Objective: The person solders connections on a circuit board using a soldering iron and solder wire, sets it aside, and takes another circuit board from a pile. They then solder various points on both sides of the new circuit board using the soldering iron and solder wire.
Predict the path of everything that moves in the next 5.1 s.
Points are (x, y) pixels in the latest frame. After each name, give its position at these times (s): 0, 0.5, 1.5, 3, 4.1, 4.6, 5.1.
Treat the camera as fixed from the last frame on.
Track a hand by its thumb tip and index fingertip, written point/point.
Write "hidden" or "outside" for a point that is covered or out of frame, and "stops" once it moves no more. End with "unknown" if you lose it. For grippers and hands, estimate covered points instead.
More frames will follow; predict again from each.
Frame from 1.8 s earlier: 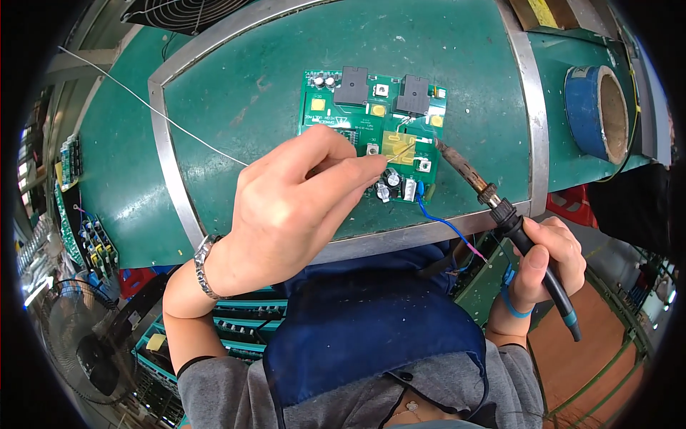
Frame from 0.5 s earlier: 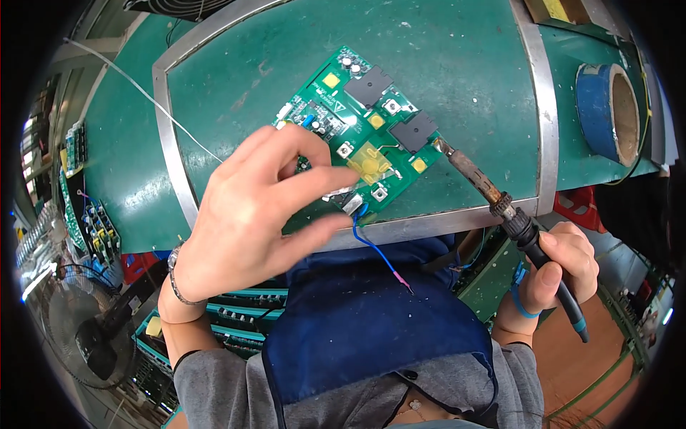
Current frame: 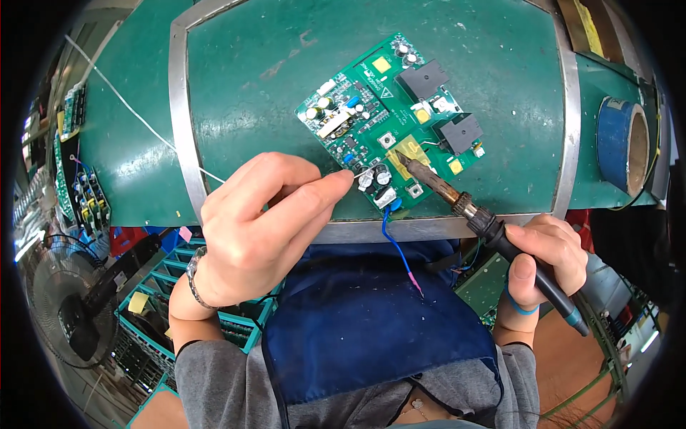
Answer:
soldering iron: (488, 228) (467, 231) (517, 210) (608, 237) (548, 154) (547, 149) (568, 168)
solder wire: (204, 172) (209, 165) (229, 174) (226, 31) (248, 22) (259, 20) (242, 14)
left hand: (322, 193)/(341, 175) (322, 189)/(343, 169) (359, 210)/(382, 194) (400, 46)/(380, 32) (386, 47)/(389, 38) (392, 48)/(395, 39) (375, 36)/(379, 24)
right hand: (509, 255)/(516, 229) (480, 260)/(494, 235) (545, 232)/(542, 199) (619, 293)/(615, 256) (598, 180)/(573, 160) (598, 173)/(573, 159) (625, 212)/(595, 183)

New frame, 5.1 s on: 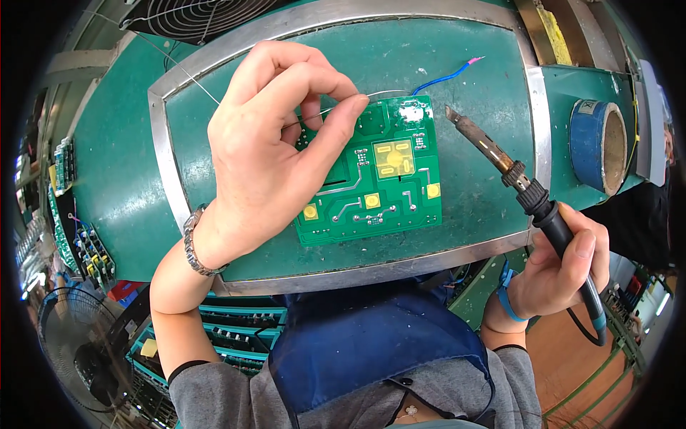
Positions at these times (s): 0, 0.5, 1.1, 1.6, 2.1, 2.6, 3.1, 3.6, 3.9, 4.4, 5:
soldering iron: (534, 199) (518, 230) (474, 241) (457, 240) (451, 251) (444, 260) (426, 265) (407, 268) (455, 276) (440, 264) (444, 263)
solder wire: (214, 99) (165, 156) (183, 183) (204, 185) (210, 182) (213, 180) (207, 184) (168, 184) (205, 233) (202, 211) (201, 226)
left hand: (340, 103)/(342, 93) (273, 162)/(271, 149) (278, 184)/(277, 177) (307, 192)/(310, 182) (321, 191)/(324, 180) (329, 200)/(333, 188) (313, 201)/(318, 190) (271, 209)/(280, 190) (340, 293)/(356, 286) (318, 205)/(318, 195) (320, 244)/(328, 234)
right hand: (592, 235)/(563, 207) (565, 265)/(549, 230) (518, 279)/(511, 244) (488, 275)/(492, 245) (471, 286)/(483, 255) (465, 298)/(478, 267) (446, 300)/(459, 271) (427, 296)/(435, 271) (474, 318)/(484, 279) (458, 290)/(468, 265) (460, 293)/(473, 267)

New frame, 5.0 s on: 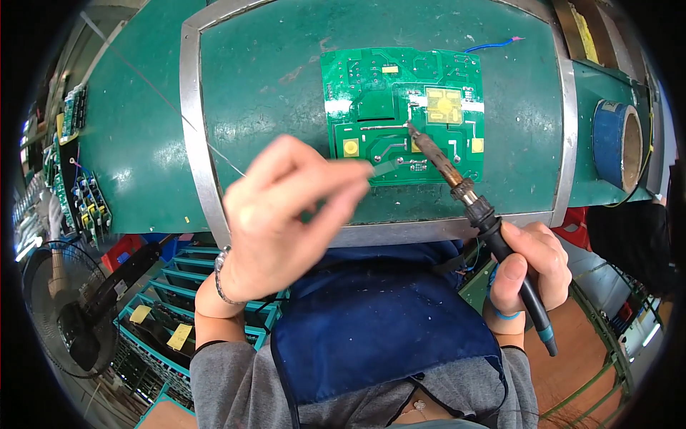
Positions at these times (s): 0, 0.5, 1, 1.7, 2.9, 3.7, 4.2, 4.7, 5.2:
soldering iron: (485, 220) (487, 232) (463, 232) (459, 249) (471, 255) (481, 248) (484, 245) (495, 244) (495, 243)
solder wire: (220, 156) (236, 154) (228, 145) (212, 140) (233, 140) (259, 138) (265, 125) (284, 116) (283, 118)
left hand: (351, 191)/(365, 177) (353, 171)/(358, 155) (353, 169)/(356, 149) (337, 175)/(344, 156) (347, 182)/(364, 166) (374, 191)/(391, 172) (379, 184)/(395, 167) (385, 185)/(403, 171) (382, 182)/(403, 167)
right hand: (500, 254)/(514, 226) (509, 269)/(516, 239) (486, 262)/(496, 238) (477, 279)/(487, 252) (491, 297)/(503, 266) (501, 286)/(511, 257) (507, 281)/(515, 251) (519, 280)/(525, 251) (518, 279)/(524, 250)

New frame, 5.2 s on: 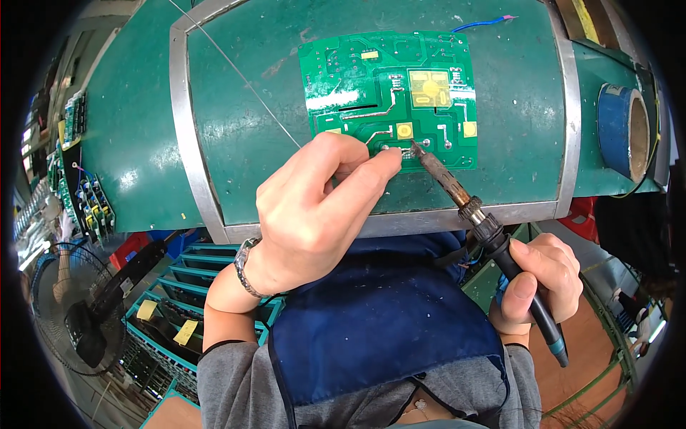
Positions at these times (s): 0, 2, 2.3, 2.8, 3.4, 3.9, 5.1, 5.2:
soldering iron: (491, 234) (521, 228) (521, 232) (529, 227) (553, 234) (565, 220) (520, 203) (523, 202)
solder wire: (268, 109) (300, 78) (274, 94) (229, 150) (263, 77) (237, 72) (221, 68) (227, 68)
left hand: (371, 171)/(391, 154) (403, 167)/(428, 150) (374, 184)/(397, 166) (393, 266)/(417, 249) (400, 145)/(428, 124) (356, 112)/(372, 99) (391, 129)/(401, 114) (394, 130)/(405, 115)
right hand: (515, 274)/(522, 242) (547, 263)/(548, 233) (547, 266)/(548, 236) (559, 263)/(557, 232) (566, 258)/(572, 239) (550, 225)/(578, 207) (535, 231)/(545, 214) (537, 231)/(546, 213)

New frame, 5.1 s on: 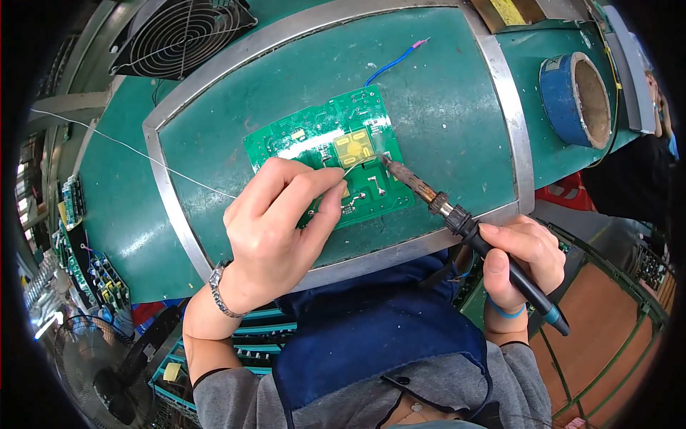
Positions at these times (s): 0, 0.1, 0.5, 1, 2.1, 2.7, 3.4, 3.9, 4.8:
soldering iron: (463, 223) (466, 221) (461, 221) (489, 246) (475, 265) (609, 182) (517, 251) (497, 244) (514, 251)
solder wire: (188, 178) (192, 178) (199, 181) (207, 206) (232, 231) (224, 228) (231, 228) (238, 228) (228, 231)
left hand: (333, 191)/(334, 180) (335, 191)/(337, 180) (340, 193)/(345, 182) (352, 235)/(364, 220) (363, 232)/(370, 222) (358, 242)/(360, 228) (363, 233)/(364, 219) (368, 233)/(370, 217) (358, 235)/(364, 222)
right hand: (485, 245)/(490, 226) (487, 243)/(492, 224) (482, 244)/(489, 223) (511, 276)/(516, 248) (500, 294)/(504, 269) (616, 202)/(618, 185) (556, 280)/(548, 244) (533, 263)/(527, 238) (557, 270)/(545, 243)

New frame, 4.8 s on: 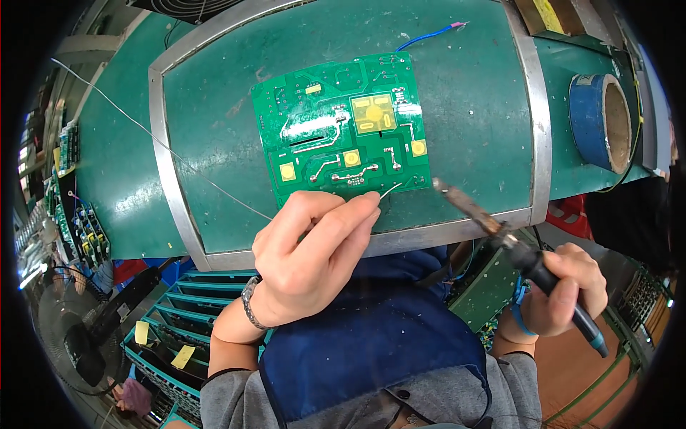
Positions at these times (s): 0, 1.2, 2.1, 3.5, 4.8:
soldering iron: (525, 258) (584, 208) (533, 155) (526, 171) (531, 169)
solder wire: (214, 184) (150, 210) (153, 201) (146, 164) (146, 164)
left hand: (360, 214)/(369, 198) (270, 221)/(263, 213) (229, 182)/(218, 171) (260, 97)/(265, 96) (258, 100)/(267, 96)
right hand: (569, 286)/(557, 256) (604, 244)/(597, 213) (575, 190)/(546, 153) (570, 203)/(542, 174) (568, 200)/(545, 169)

